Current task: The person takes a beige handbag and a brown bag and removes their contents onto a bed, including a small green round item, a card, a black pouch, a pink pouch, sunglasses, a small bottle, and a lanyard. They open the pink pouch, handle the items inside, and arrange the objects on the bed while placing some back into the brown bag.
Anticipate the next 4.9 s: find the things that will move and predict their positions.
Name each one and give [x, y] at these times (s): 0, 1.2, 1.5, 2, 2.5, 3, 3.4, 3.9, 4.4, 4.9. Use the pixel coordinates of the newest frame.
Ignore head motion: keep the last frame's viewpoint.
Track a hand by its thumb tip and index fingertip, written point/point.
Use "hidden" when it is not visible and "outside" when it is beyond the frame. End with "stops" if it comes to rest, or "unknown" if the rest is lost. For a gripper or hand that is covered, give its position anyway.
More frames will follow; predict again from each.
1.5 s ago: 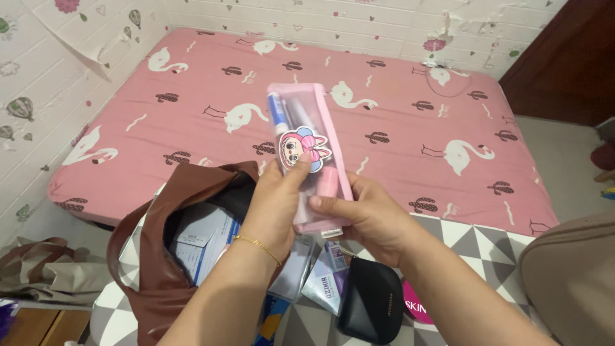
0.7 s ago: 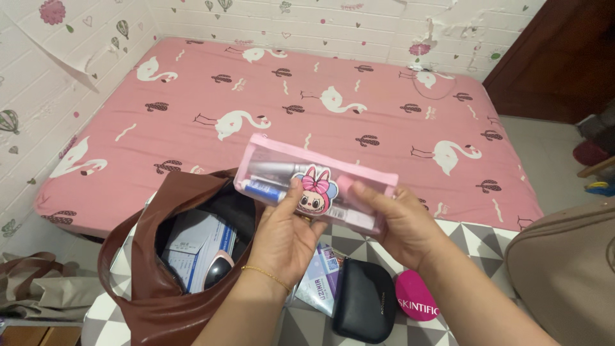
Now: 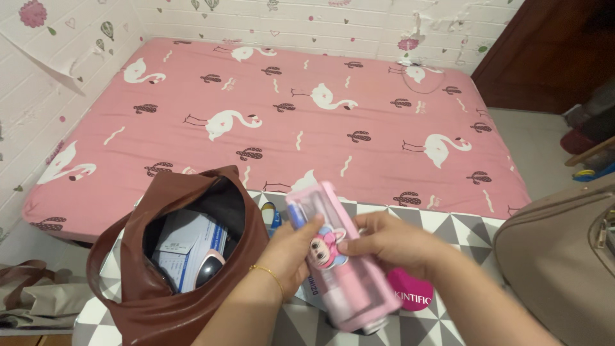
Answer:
pink mesh pouch with cartoon patch: [341, 256] [308, 264] stops
pink sunglasses: [209, 270] [221, 259] [224, 257] [207, 246] [234, 220] [246, 141] [281, 153] [329, 267] [331, 272] [329, 279]
silver cosmetic tube: [325, 216] hidden hidden hidden hidden [313, 238] stops
left hand: [318, 214]/[326, 215] [215, 256]/[189, 229] [210, 264]/[212, 259] [215, 234]/[194, 229] [251, 198]/[225, 177] [228, 154]/[229, 149] [248, 144]/[257, 166] [319, 308]/[306, 297] [322, 314]/[303, 293] [316, 320]/[301, 302]
right hand: [342, 248]/[335, 244] [243, 255]/[236, 243] [244, 260]/[239, 241] [247, 262]/[241, 245] [252, 177]/[248, 190] [310, 111]/[297, 122] [318, 124]/[307, 121] [337, 257]/[324, 231] [342, 265]/[329, 228] [346, 264]/[332, 231]

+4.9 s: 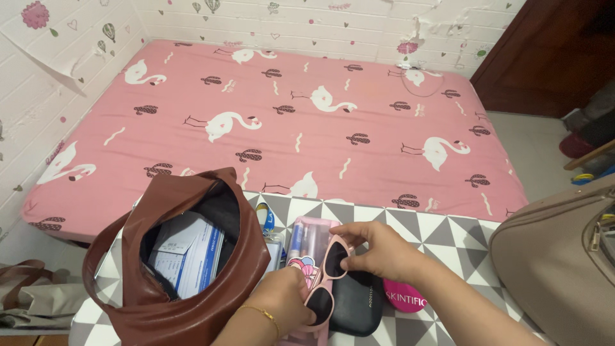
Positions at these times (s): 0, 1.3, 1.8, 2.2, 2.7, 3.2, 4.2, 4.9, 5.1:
pink sunglasses: [327, 282] [237, 246] stops
brown leather bag: [184, 259] [177, 261] [174, 254] [180, 251] [174, 249] [165, 253] [171, 256] [186, 239] [180, 229]
left hand: [313, 323]/[298, 304] [175, 251]/[173, 240] [180, 274]/[179, 270] [207, 269]/[164, 260] [158, 244]/[161, 245] [154, 249]/[158, 248] [216, 202]/[212, 198] [231, 210]/[222, 197] [226, 202]/[205, 170]
right hand: [344, 266]/[330, 233] [244, 278]/[239, 278] [216, 280]/[201, 289] [227, 261]/[208, 263] [188, 276]/[169, 270] [169, 281]/[160, 270] [218, 227]/[213, 210] [244, 192]/[221, 167] [238, 194]/[202, 160]

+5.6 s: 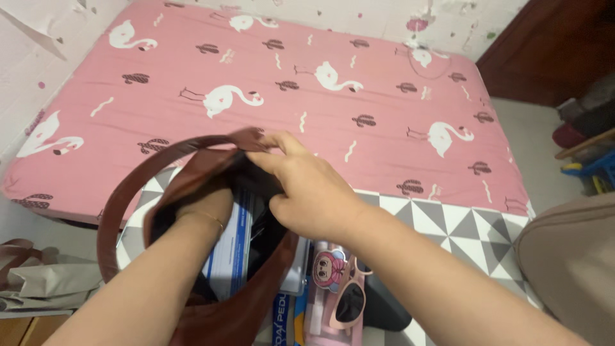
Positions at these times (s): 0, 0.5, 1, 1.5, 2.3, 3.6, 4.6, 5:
brown leather bag: [219, 240] [219, 250] [227, 262] stops
small glass perfume bottle with black cap: hidden hidden [229, 209] [287, 202] [282, 209] [414, 227] [487, 257] [452, 260]
round magenta compact: [447, 273] [447, 273] [447, 273] [447, 273] [447, 273] [447, 273] [454, 301] [450, 322]
left hand: [235, 155]/[236, 154] [225, 215]/[228, 202] [230, 206]/[221, 183] [277, 179]/[265, 177] [233, 178]/[279, 173] [386, 214]/[379, 205] [445, 320]/[434, 266] [466, 296]/[452, 269]
right hand: [284, 197]/[248, 154] [287, 201]/[265, 154] [276, 183]/[266, 165] [297, 209]/[273, 188] [303, 202]/[270, 164] [406, 226]/[390, 210] [483, 259]/[484, 246] [451, 256]/[451, 245]

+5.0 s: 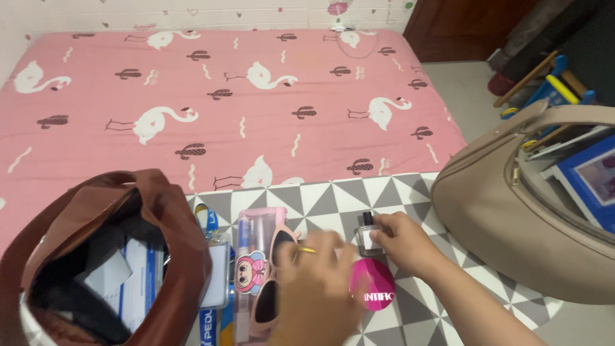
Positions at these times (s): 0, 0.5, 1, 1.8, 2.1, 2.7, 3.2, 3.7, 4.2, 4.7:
pink mesh pouch with cartoon patch: [257, 275] [257, 275] [257, 275] [257, 275] [257, 275] [264, 272] [235, 266] [256, 268] [253, 279] [249, 273]
pink sunglasses: [272, 281] [272, 281] [272, 281] [272, 281] [283, 291] [287, 243] [286, 295] [256, 322] stops
brown leather bag: [111, 264] [94, 293] [99, 304] [52, 319] stops
small glass perfume bottle with black cap: [370, 236] [364, 241] [356, 248] stops
silver cosmetic tube: [259, 236] [259, 236] [259, 236] [259, 236] [259, 236] [259, 236] [256, 229] [253, 221] [254, 225] [245, 216]
left hand: [365, 272]/[350, 250] [177, 261]/[68, 236] [99, 272]/[74, 266] [216, 294]/[214, 276] [239, 292]/[231, 285] [303, 331]/[248, 255] [246, 302]/[214, 262] [290, 323]/[212, 250] [264, 268]/[262, 246] [256, 247]/[259, 248]
right hand: [371, 232]/[373, 222] [302, 221]/[306, 195] [244, 248]/[239, 221] [273, 282]/[256, 276] [292, 275]/[273, 274] [307, 235]/[294, 226] [317, 271]/[292, 274] [259, 253]/[256, 228] [287, 197]/[284, 193] [277, 219]/[281, 216]

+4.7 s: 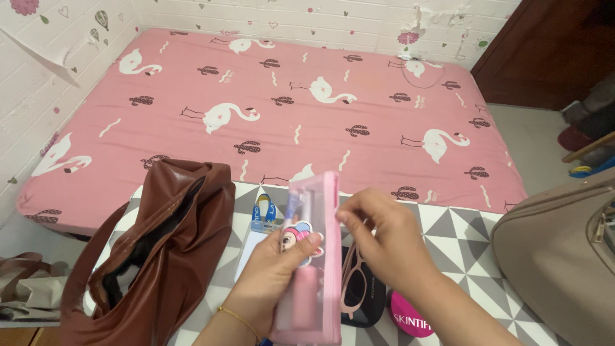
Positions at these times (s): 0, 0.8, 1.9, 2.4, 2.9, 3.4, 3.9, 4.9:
pink mesh pouch with cartoon patch: [309, 258] [278, 236] [295, 247] [310, 255] [316, 269] [320, 267] [315, 271] [315, 271]
silver cosmetic tube: [309, 208] hidden hidden hidden [334, 241] [342, 239] [346, 238] [352, 236]
left hand: [317, 237]/[315, 240] [248, 208]/[273, 212] [266, 213]/[289, 220] [294, 237]/[297, 229] [311, 245]/[300, 234] [344, 255]/[338, 235] [347, 259]/[346, 248] [349, 255]/[350, 244]
right hand: [342, 215]/[345, 214] [319, 237]/[311, 227] [305, 226]/[314, 242] [327, 243]/[340, 247] [330, 250]/[350, 263] [346, 211]/[357, 235] [351, 230]/[345, 234] [366, 234]/[361, 228]

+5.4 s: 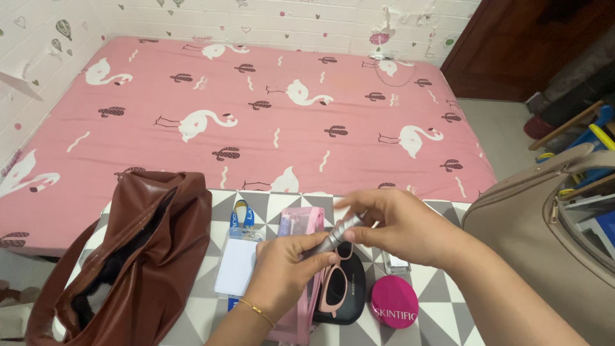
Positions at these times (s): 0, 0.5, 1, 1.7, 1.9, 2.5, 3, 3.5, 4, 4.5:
silver cosmetic tube: [335, 236] [334, 235] [337, 236] [343, 236] [334, 239] [303, 240] hidden hidden hidden [303, 231]
left hand: [336, 256]/[333, 239] [337, 254]/[334, 237] [335, 253]/[332, 238] [320, 266]/[283, 234] [298, 254]/[277, 244] [282, 248]/[279, 244] [280, 248]/[281, 244] [284, 249]/[280, 245] [282, 249]/[280, 247] [273, 248]/[272, 249]
right hand: [339, 228]/[332, 211] [337, 229]/[336, 227] [345, 234]/[342, 232] [354, 225]/[360, 221] [343, 235]/[344, 227] [298, 289]/[297, 275] [309, 298]/[294, 283] [308, 320]/[294, 284] [302, 315]/[304, 294] [309, 311]/[298, 288]

